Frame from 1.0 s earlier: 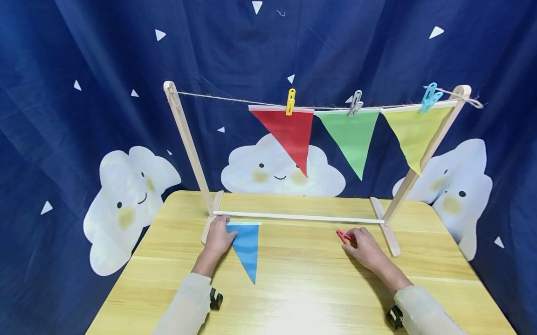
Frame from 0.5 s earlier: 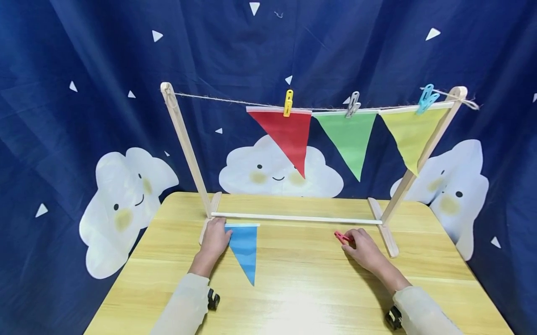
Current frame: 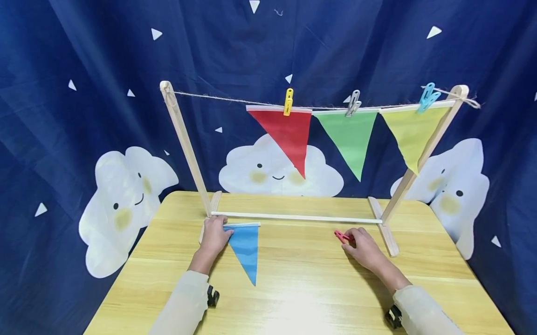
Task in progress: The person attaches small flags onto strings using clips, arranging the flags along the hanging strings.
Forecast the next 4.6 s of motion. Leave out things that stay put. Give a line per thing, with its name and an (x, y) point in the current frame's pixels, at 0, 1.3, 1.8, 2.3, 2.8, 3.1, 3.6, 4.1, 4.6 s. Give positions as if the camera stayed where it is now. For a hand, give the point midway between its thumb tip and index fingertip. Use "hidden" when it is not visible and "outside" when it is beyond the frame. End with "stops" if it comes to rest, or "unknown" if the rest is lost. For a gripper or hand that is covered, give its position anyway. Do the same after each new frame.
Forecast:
blue triangular flag: (246, 246) (248, 244) (247, 243) (247, 241) (247, 239) (246, 236) (246, 232) (244, 223) (242, 216)
red plastic clip: (342, 237) (343, 238) (343, 236) (343, 235) (342, 228) (341, 227) (335, 219) (330, 210) (326, 199)
left hand: (228, 227) (232, 225) (232, 223) (231, 222) (232, 218) (231, 219) (230, 213) (228, 205) (225, 199)
right hand: (344, 243) (344, 243) (344, 243) (343, 240) (343, 232) (342, 230) (336, 224) (331, 213) (327, 201)

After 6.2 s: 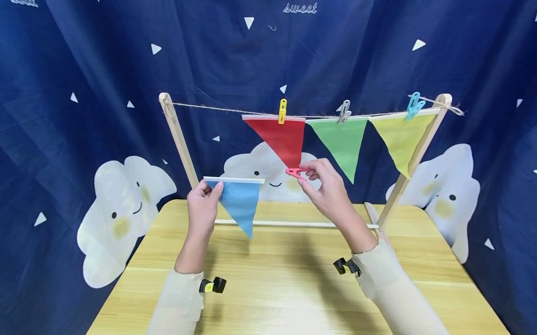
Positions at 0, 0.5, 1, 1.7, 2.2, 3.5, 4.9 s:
blue triangular flag: (240, 200) (236, 187) (232, 177) (228, 164) (224, 155) (223, 141) (223, 139)
red plastic clip: (296, 172) (287, 161) (280, 151) (263, 138) (259, 129) (238, 99) (223, 101)
left hand: (219, 182) (214, 172) (207, 163) (200, 147) (199, 133) (199, 116) (198, 111)
right hand: (298, 174) (288, 161) (281, 150) (264, 137) (260, 129) (234, 98) (219, 92)

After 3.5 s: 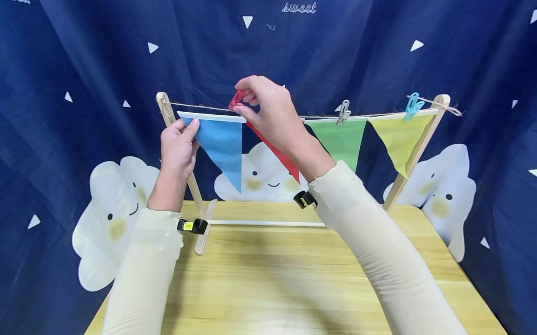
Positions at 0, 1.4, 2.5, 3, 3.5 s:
red plastic clip: (237, 99) (222, 101) (218, 107) (215, 106) (213, 106)
right hand: (233, 98) (217, 92) (213, 98) (211, 94) (221, 91)

